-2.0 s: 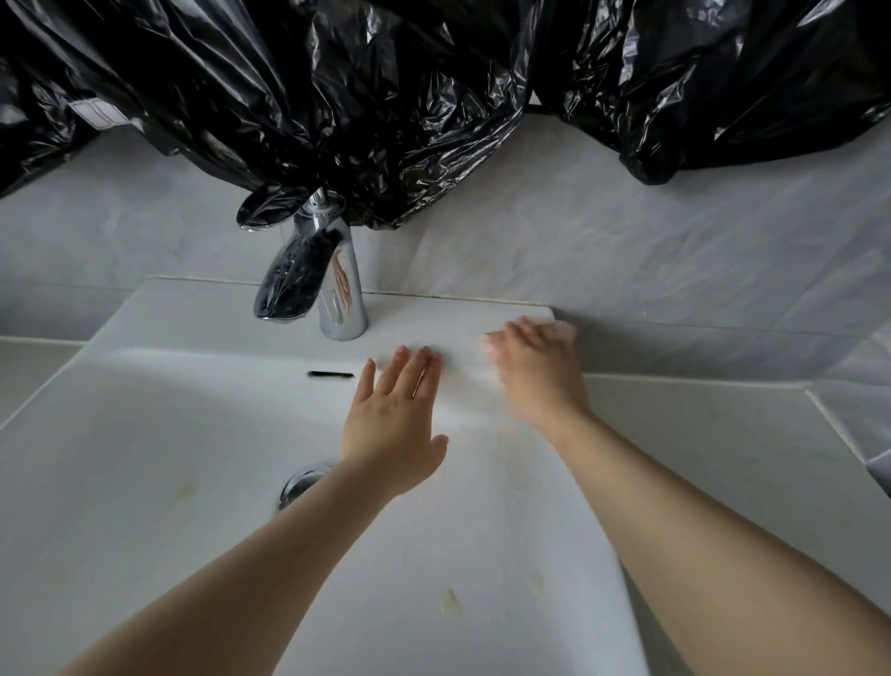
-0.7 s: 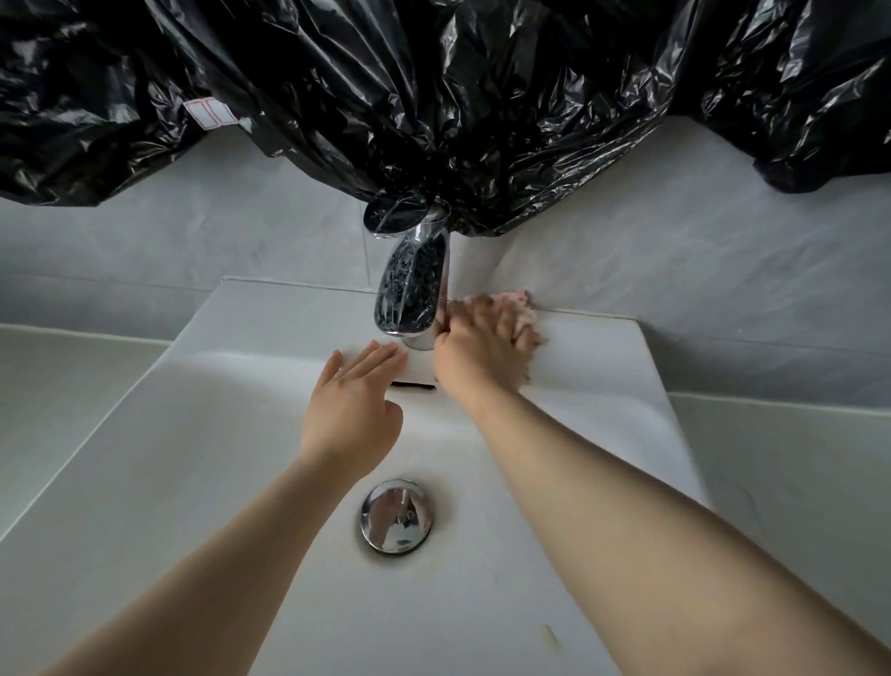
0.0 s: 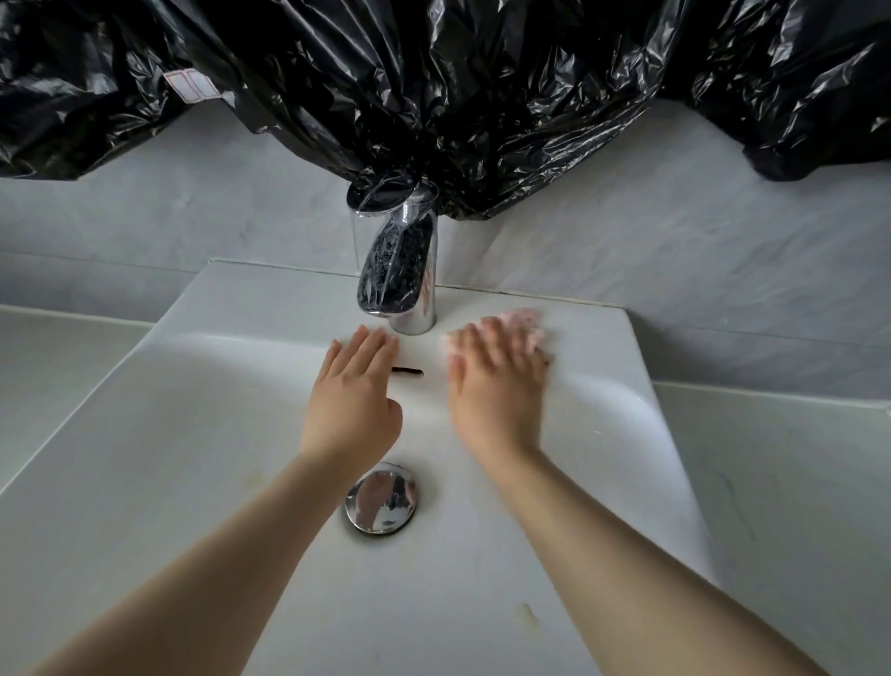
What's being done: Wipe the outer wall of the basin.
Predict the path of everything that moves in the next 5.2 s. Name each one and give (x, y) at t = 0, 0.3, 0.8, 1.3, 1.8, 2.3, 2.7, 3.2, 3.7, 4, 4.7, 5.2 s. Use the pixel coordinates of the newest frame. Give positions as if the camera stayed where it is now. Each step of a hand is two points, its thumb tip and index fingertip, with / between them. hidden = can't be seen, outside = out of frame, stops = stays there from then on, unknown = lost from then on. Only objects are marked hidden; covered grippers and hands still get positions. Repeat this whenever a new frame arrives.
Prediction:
pink patterned rag: (521, 329) (544, 343) (651, 388) (628, 347) (646, 400) (675, 410) (665, 428) (671, 502) (690, 591) (704, 574) (709, 652) outside
left hand: (375, 404)/(389, 354) (391, 399)/(400, 349) (573, 376)/(593, 335) (609, 365)/(604, 348) (603, 370)/(606, 341) (648, 413)/(630, 369) (676, 429)/(640, 368) (689, 459)/(668, 404) (712, 518)/(699, 449) (724, 581)/(720, 505) outside/(757, 594) outside
right hand: (455, 360)/(461, 349) (538, 342)/(544, 338) (640, 377)/(633, 386) (657, 334)/(610, 349) (660, 371)/(600, 377) (718, 442)/(640, 405) (696, 436)/(629, 403) (703, 490)/(635, 446) (721, 556)/(639, 501) (717, 548)/(653, 503) (735, 655)/(648, 604) outside/(654, 646)

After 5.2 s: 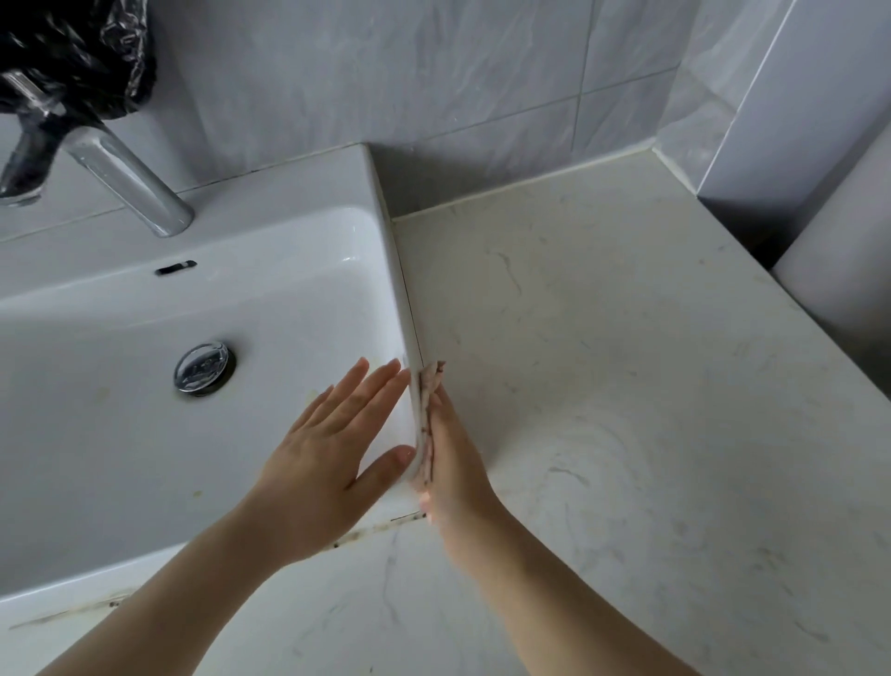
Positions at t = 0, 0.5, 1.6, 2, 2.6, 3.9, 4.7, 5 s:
pink patterned rag: (427, 418) (415, 416) (333, 502) (275, 513) (316, 505) hidden hidden hidden
left hand: (410, 449)/(409, 363) (382, 455)/(381, 405) (136, 603)/(168, 523) (116, 600)/(167, 525) (52, 584)/(120, 512) (65, 619)/(101, 531) outside outside
right hand: (420, 386)/(393, 375) (431, 397)/(404, 380) (324, 495)/(396, 455) (293, 500)/(363, 484) (319, 503)/(389, 473) unknown

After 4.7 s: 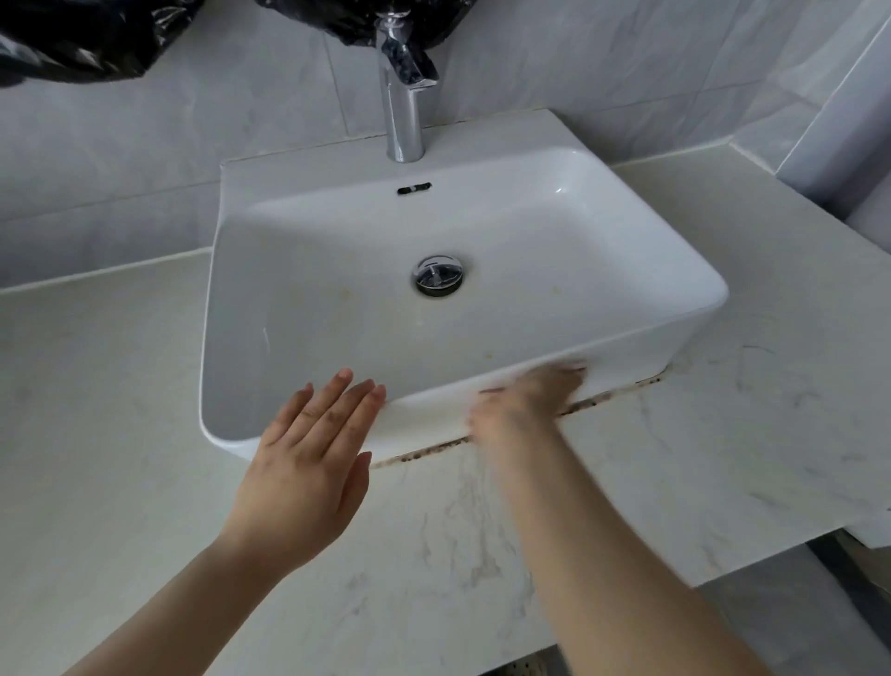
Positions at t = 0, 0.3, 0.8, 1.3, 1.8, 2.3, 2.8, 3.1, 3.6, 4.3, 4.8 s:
pink patterned rag: hidden hidden (450, 414) (308, 442) (243, 460) (70, 450) (181, 429) (212, 467) (234, 442) (261, 448) (238, 451)
left hand: (363, 443)/(372, 386) (316, 450)/(324, 397) (251, 477)/(282, 412) (192, 492)/(232, 416) (108, 501)/(163, 429) (60, 482)/(84, 457) (188, 405)/(205, 420) (144, 433)/(195, 454) (188, 399)/(201, 390) (211, 397)/(257, 395) (207, 379)/(278, 387)

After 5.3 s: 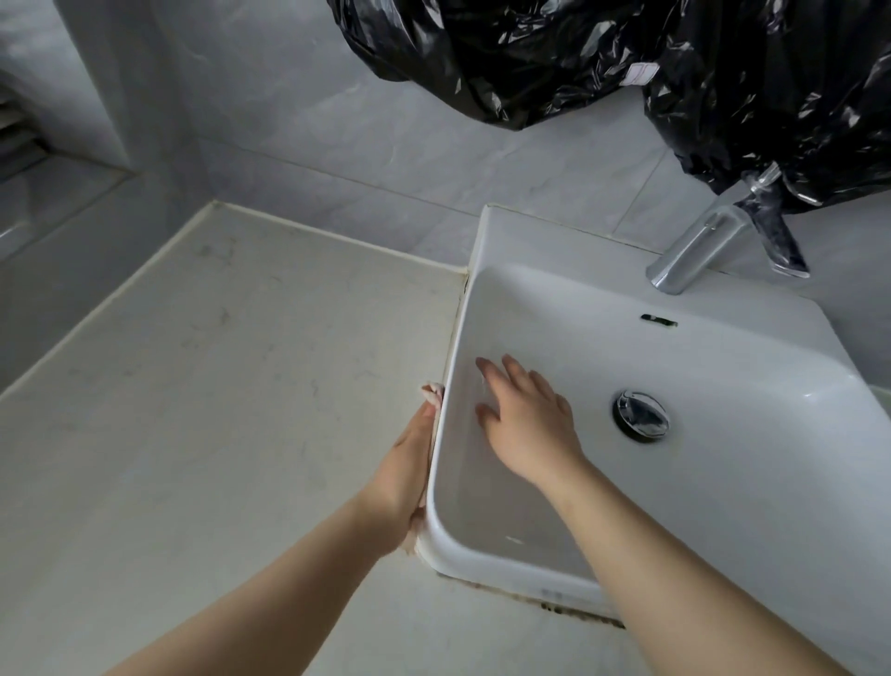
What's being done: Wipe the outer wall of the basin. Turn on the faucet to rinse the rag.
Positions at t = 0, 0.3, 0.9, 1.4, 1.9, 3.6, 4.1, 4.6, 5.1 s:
pink patterned rag: (433, 400) (432, 398) (436, 388) (446, 349) (444, 366) (482, 230) (467, 257) (454, 305) (445, 343)
left hand: (442, 405)/(481, 418) (446, 397)/(479, 401) (448, 401)/(481, 406) (453, 333)/(493, 358) (449, 328)/(489, 338) (495, 219)/(506, 228) (478, 267)/(490, 290) (462, 326)/(485, 351) (457, 353)/(483, 391)
right hand: (482, 399)/(479, 351) (476, 413)/(476, 365) (474, 412)/(474, 368) (472, 409)/(474, 367) (475, 355)/(476, 310) (497, 310)/(497, 243) (495, 312)/(497, 244) (496, 316)/(499, 254) (501, 388)/(492, 338)

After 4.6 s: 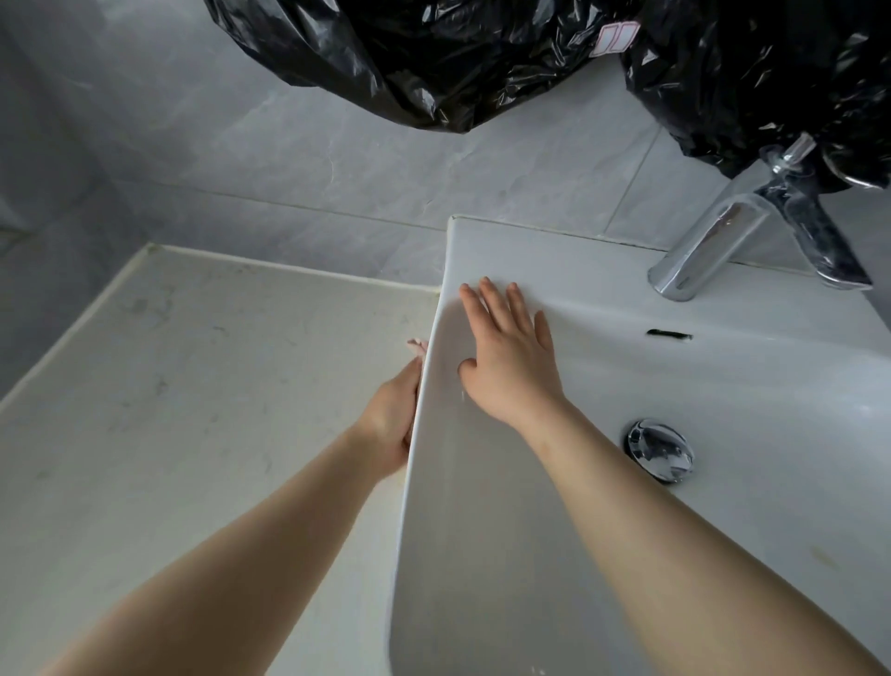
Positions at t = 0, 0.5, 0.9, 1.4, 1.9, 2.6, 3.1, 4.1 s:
pink patterned rag: (418, 347) (407, 403) (372, 553) (694, 491) (728, 420) (718, 384) (752, 387) (720, 341)
chrome faucet lever: (838, 162) (838, 162) (838, 162) (838, 162) (838, 162) (831, 160) (836, 142) (856, 122)
left hand: (431, 371)/(461, 400) (423, 413)/(459, 456) (399, 475)/(399, 523) (726, 399)/(723, 424) (770, 370)/(753, 364) (713, 337)/(731, 338) (737, 324)/(776, 347) (706, 346)/(737, 378)
right hand: (470, 354)/(466, 279) (483, 447)/(467, 383) (469, 499)/(453, 440) (747, 467)/(735, 447) (885, 335)/(876, 320) (827, 185)/(806, 163) (859, 133)/(822, 115) (722, 339)/(721, 357)

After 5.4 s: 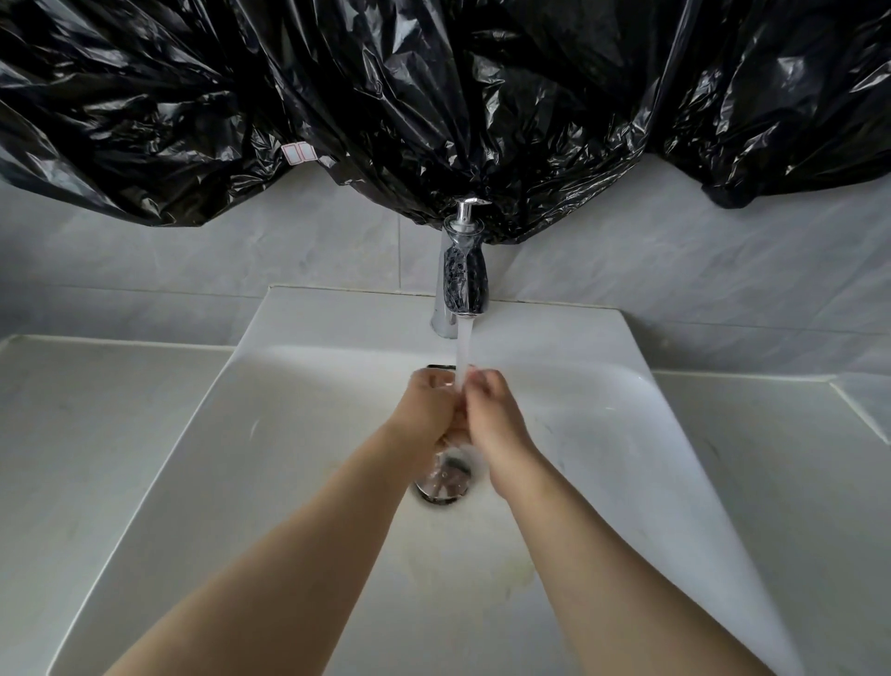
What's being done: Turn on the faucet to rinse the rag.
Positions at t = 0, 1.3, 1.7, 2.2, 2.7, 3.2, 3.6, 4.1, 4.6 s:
pink patterned rag: (457, 415) (449, 406) (459, 411) (438, 442) (348, 472) (468, 439) (456, 450) (448, 446) (466, 442)
left hand: (462, 387)/(464, 388) (456, 392)/(474, 406) (452, 363)/(462, 383) (447, 398)/(457, 405) (290, 424)/(327, 404) (454, 417)/(450, 409) (458, 411)/(448, 412) (435, 417)/(433, 423) (451, 420)/(463, 414)
right hand: (466, 367)/(443, 379) (433, 384)/(432, 378) (465, 357)/(461, 379) (453, 381)/(430, 406) (339, 434)/(336, 458) (455, 401)/(453, 429) (449, 396)/(419, 416) (456, 396)/(442, 417) (467, 399)/(449, 402)

